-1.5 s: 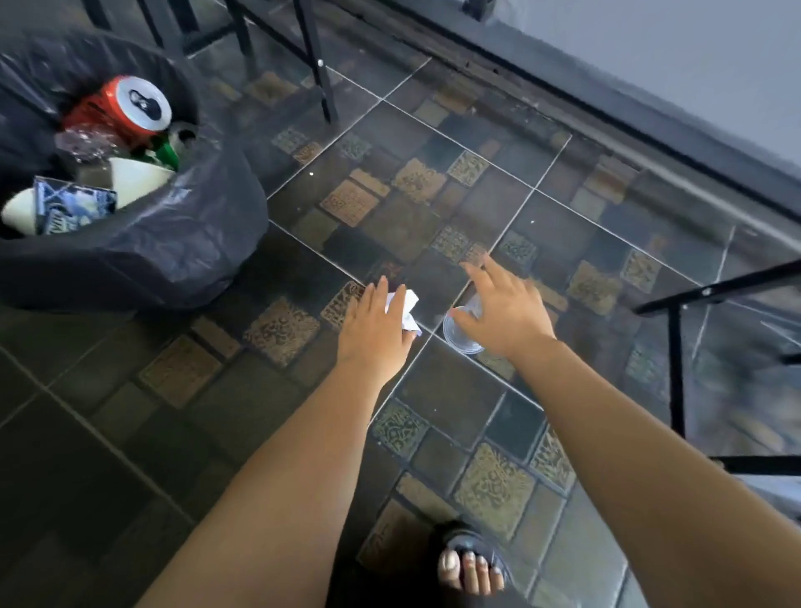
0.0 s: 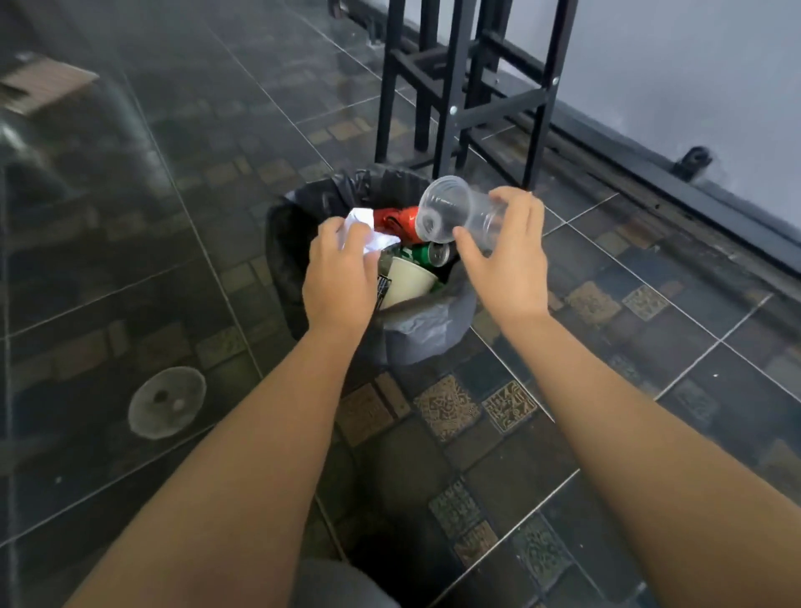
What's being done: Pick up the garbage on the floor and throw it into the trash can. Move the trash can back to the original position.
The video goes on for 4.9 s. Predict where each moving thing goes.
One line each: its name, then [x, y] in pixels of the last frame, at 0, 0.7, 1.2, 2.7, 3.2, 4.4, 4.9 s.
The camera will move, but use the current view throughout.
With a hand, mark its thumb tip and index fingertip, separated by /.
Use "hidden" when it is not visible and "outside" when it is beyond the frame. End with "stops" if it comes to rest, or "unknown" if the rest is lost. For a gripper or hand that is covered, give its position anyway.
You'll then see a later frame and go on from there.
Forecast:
crumpled white paper: [365, 233] [338, 250] [331, 255] hidden hidden hidden hidden
clear plastic cup: [463, 214] [422, 247] stops
trash can with black liner: [376, 270] [376, 270] [376, 270] [672, 199] hidden hidden hidden
left hand: [367, 256]/[363, 238] [348, 251]/[334, 241] [298, 230]/[288, 218] outside unknown
right hand: [460, 232]/[492, 199] [401, 265]/[418, 225] [467, 223]/[478, 200] outside unknown

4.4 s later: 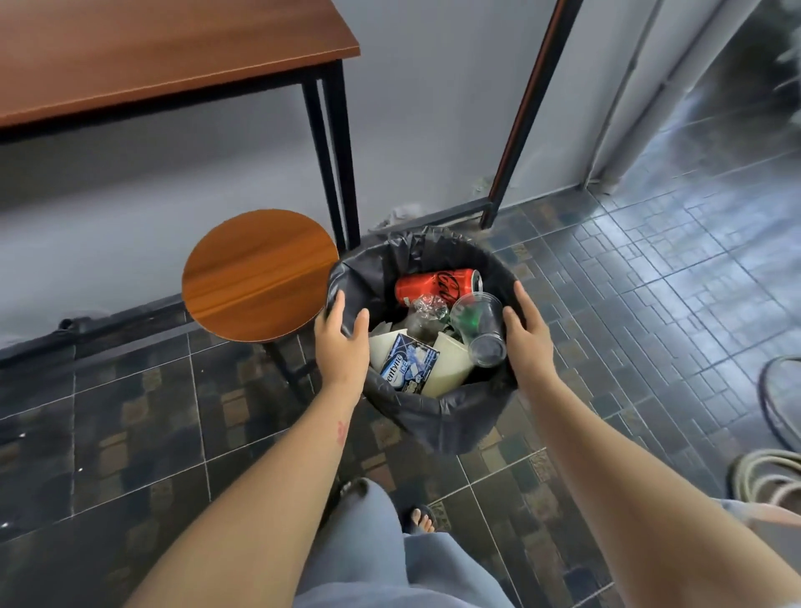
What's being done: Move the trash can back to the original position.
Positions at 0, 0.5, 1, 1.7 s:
trash can with black liner: [428, 336] [472, 229] [465, 186] [433, 230]
left hand: [361, 308]/[340, 289] [422, 207]/[402, 195] [426, 184]/[404, 182] [409, 236]/[392, 238]
right hand: [507, 309]/[513, 283] [535, 203]/[540, 184] [505, 154]/[499, 138] [458, 206]/[451, 194]

